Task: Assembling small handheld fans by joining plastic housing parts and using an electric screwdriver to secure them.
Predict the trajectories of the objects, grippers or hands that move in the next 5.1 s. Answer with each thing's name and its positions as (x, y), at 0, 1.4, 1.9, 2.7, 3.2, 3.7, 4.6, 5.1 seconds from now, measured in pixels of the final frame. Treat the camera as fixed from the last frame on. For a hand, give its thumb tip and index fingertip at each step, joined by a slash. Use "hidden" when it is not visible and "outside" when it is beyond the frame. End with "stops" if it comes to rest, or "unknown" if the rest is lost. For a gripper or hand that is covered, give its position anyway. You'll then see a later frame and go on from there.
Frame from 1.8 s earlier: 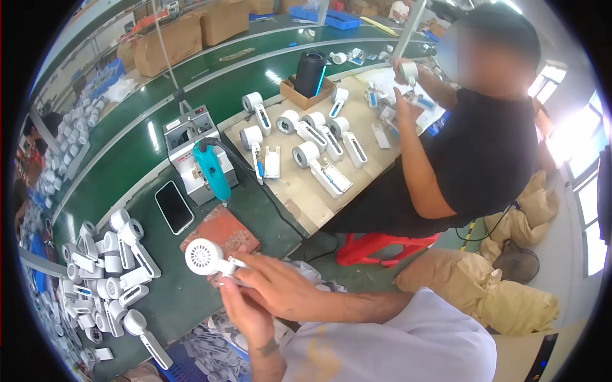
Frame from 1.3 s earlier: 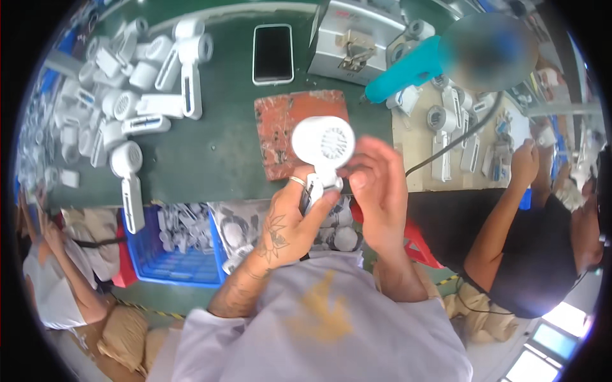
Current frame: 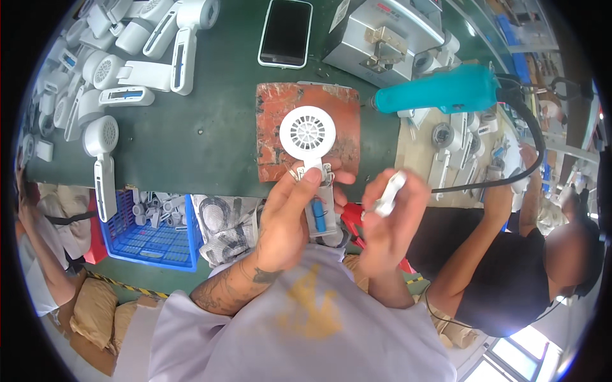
white handheld fan: (313, 164) (323, 177) (315, 151) (321, 156) (284, 147) (284, 154) (291, 160) (297, 162)
white plastic handle cover: (388, 194) (373, 154) (353, 197) (338, 184) (306, 186) (309, 186) (303, 202) (307, 203)
left hand: (310, 168)/(334, 160) (326, 198)/(336, 183) (304, 156)/(336, 146) (339, 183)/(342, 149) (290, 158)/(309, 129) (293, 168)/(306, 137) (290, 171)/(311, 152) (296, 167)/(320, 155)
right hand: (365, 207)/(389, 168) (334, 161)/(340, 122) (330, 202)/(366, 161) (316, 192)/(351, 156) (310, 220)/(324, 206) (309, 216)/(354, 169) (466, 136)/(460, 135) (413, 117)/(423, 116)

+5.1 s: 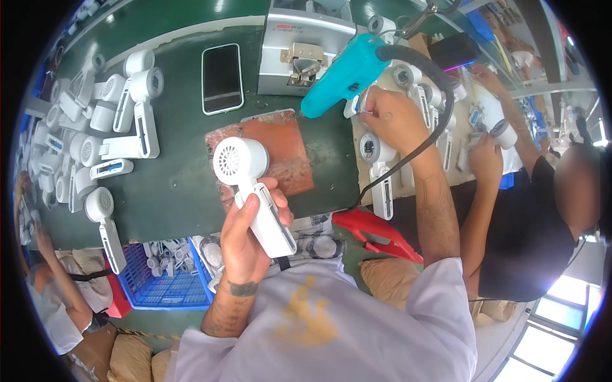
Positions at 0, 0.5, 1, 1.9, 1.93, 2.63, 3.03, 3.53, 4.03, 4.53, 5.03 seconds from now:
white handheld fan: (251, 191) (252, 191) (251, 194) (254, 193) (253, 193) (251, 199) (242, 200) (229, 191) (230, 194) (262, 176) (253, 170)
small manual screwdriver: hidden hidden hidden hidden hidden (286, 219) (282, 213) (312, 233) (326, 169) (307, 142) (307, 142)
white plastic handle cover: (268, 224) (269, 225) (267, 227) (266, 229) (264, 229) (267, 235) (263, 230) (249, 219) (253, 225) (273, 206) hidden
left hand: (248, 196)/(272, 179) (253, 198)/(276, 182) (251, 202)/(278, 184) (238, 196)/(272, 183) (238, 196)/(271, 183) (252, 218)/(276, 195) (256, 218)/(267, 191) (221, 206)/(242, 175) (218, 211)/(242, 181) (275, 215)/(277, 172) (259, 198)/(244, 176)
right hand: (366, 114)/(376, 110) (357, 107)/(363, 95) (350, 85)/(352, 87) (369, 79)/(367, 79) (374, 78)/(370, 77) (326, 245)/(299, 213) (313, 238)/(309, 216) (322, 244)/(299, 218) (316, 193)/(324, 151) (273, 235)/(266, 217) (342, 131)/(379, 97)

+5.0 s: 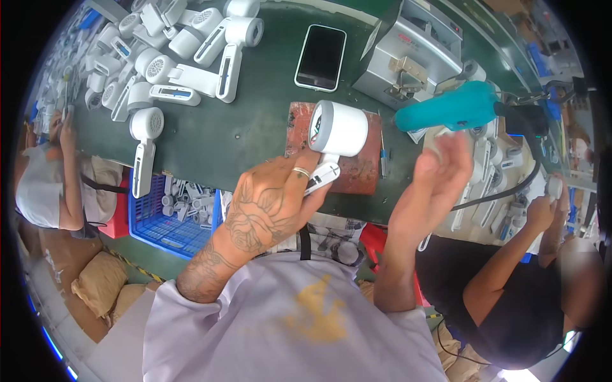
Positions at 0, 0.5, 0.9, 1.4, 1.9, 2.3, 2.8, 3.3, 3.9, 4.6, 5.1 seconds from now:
white handheld fan: (328, 155) (362, 165) (381, 145) (378, 142) (381, 143) (378, 142) (379, 141) (375, 139) (379, 141) (246, 65) hidden
teal electric screwdriver: (447, 109) (473, 171) (506, 216) (483, 57) (493, 111) (471, 104) (488, 88) (476, 70) (474, 134) (493, 276) (484, 295)
left hand: (321, 183)/(318, 156) (338, 179)/(349, 154) (369, 153)/(379, 133) (368, 155)/(377, 126) (371, 157)/(379, 126) (370, 157)/(377, 127) (368, 152)/(375, 125) (363, 144)/(369, 126) (366, 146)/(371, 126) (238, 94)/(231, 77) (103, 37)/(104, 26)
right hand: (425, 153)/(462, 136) (457, 161)/(463, 135) (527, 243)/(490, 175) (467, 39)/(439, 41) (503, 105)/(447, 82) (447, 92)/(424, 89) (485, 71)/(443, 62) (469, 49)/(430, 52) (467, 131)/(424, 118) (511, 315)/(488, 256) (488, 337)/(472, 273)

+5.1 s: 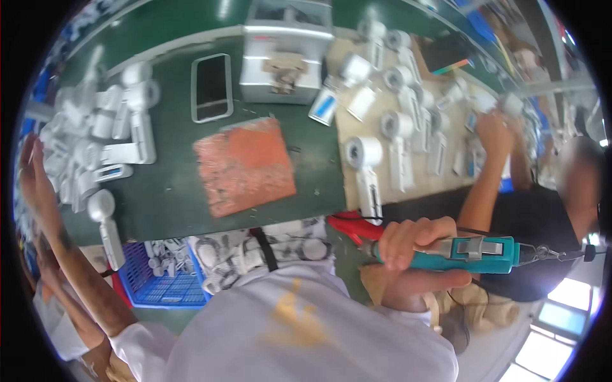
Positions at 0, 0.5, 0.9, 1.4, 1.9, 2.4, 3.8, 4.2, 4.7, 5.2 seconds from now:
white handheld fan: (366, 174) (368, 168) (321, 166) (281, 146) (284, 137) (280, 139) (277, 137) (278, 139) (287, 138) (86, 179)
teal electric screwdriver: (449, 254) (473, 282) (455, 229) (361, 17) (377, 56) (357, 62) (345, 29) (362, 87) (360, 100) (400, 212)
left hand: (37, 147)/(34, 136) (379, 190)/(360, 175) (307, 181)/(302, 165) (278, 162)/(273, 132) (277, 155)/(270, 124) (278, 155)/(269, 126) (266, 150)/(265, 126) (270, 152)/(269, 128) (281, 156)/(273, 134) (103, 204)/(84, 193)
right hand: (472, 294)/(425, 237) (475, 317)/(440, 264) (475, 255)/(418, 205) (329, 2)/(306, 16) (384, 55)/(305, 49) (391, 80)/(314, 62) (317, 8)/(290, 34) (340, 81)/(295, 83) (376, 95)/(324, 90) (446, 220)/(390, 186)

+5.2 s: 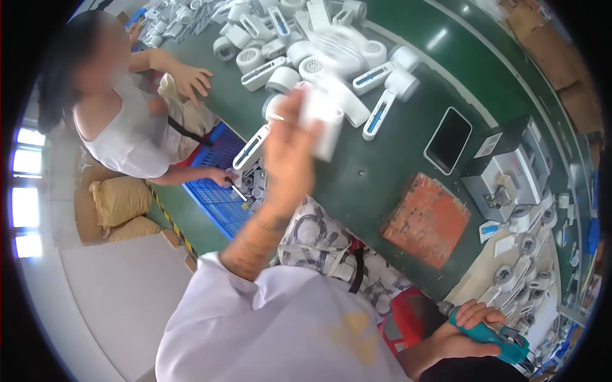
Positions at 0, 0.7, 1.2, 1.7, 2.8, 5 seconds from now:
white handheld fan: (499, 283) (499, 283) (498, 287) (474, 259) (421, 250) (427, 244)
teal electric screwdriver: (490, 335) (503, 365) (501, 365) (511, 325) (520, 230) (520, 230)
white plastic handle cover: hidden hidden hidden hidden (450, 312) (426, 270)
left hand: (320, 123)/(308, 91) (473, 264)/(481, 243) (492, 304)/(488, 281) (472, 264)/(467, 256) (417, 256)/(428, 252) (407, 241)/(420, 255)
right hand: (497, 358)/(492, 316) (462, 375)/(468, 331) (467, 370)/(474, 333) (483, 310)/(502, 300) (456, 313)/(467, 296) (411, 267)/(444, 252)

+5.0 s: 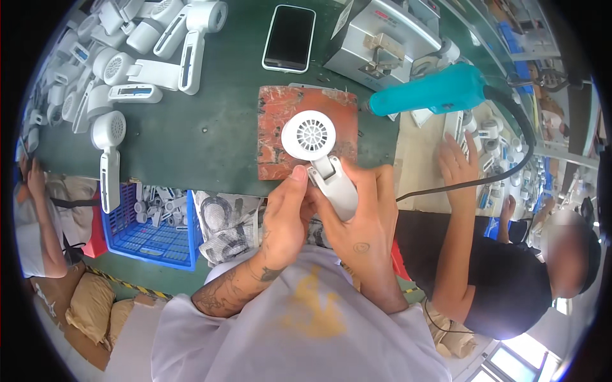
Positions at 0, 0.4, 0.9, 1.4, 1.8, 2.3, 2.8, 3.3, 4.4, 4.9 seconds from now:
white handheld fan: (319, 160) (318, 165) (294, 164) (301, 130) (319, 118) (364, 131) (354, 133) (357, 133) (360, 119) (356, 119)
teal electric screwdriver: (428, 93) (428, 93) (428, 93) (428, 93) (435, 104) (494, 165) (477, 124) (477, 120) (478, 76) (455, 70)
white plastic handle cover: (337, 189) (333, 190) (313, 202) (304, 168) hidden hidden hidden hidden hidden hidden
left hand: (296, 171)/(324, 175) (327, 186)/(333, 165) (299, 170)/(314, 151) (313, 159)/(306, 126) (311, 138)/(309, 107) (350, 145)/(357, 119) (355, 148)/(346, 129) (358, 145)/(356, 122) (349, 131)/(356, 100) (349, 130)/(350, 102)
right hand: (319, 194)/(346, 159) (318, 196)/(345, 162) (311, 233)/(335, 208) (363, 190)/(393, 151) (421, 105)/(424, 83) (516, 188)/(460, 112) (494, 135)/(422, 75) (488, 130)/(417, 71) (468, 59)/(419, 47) (432, 60)/(399, 64)

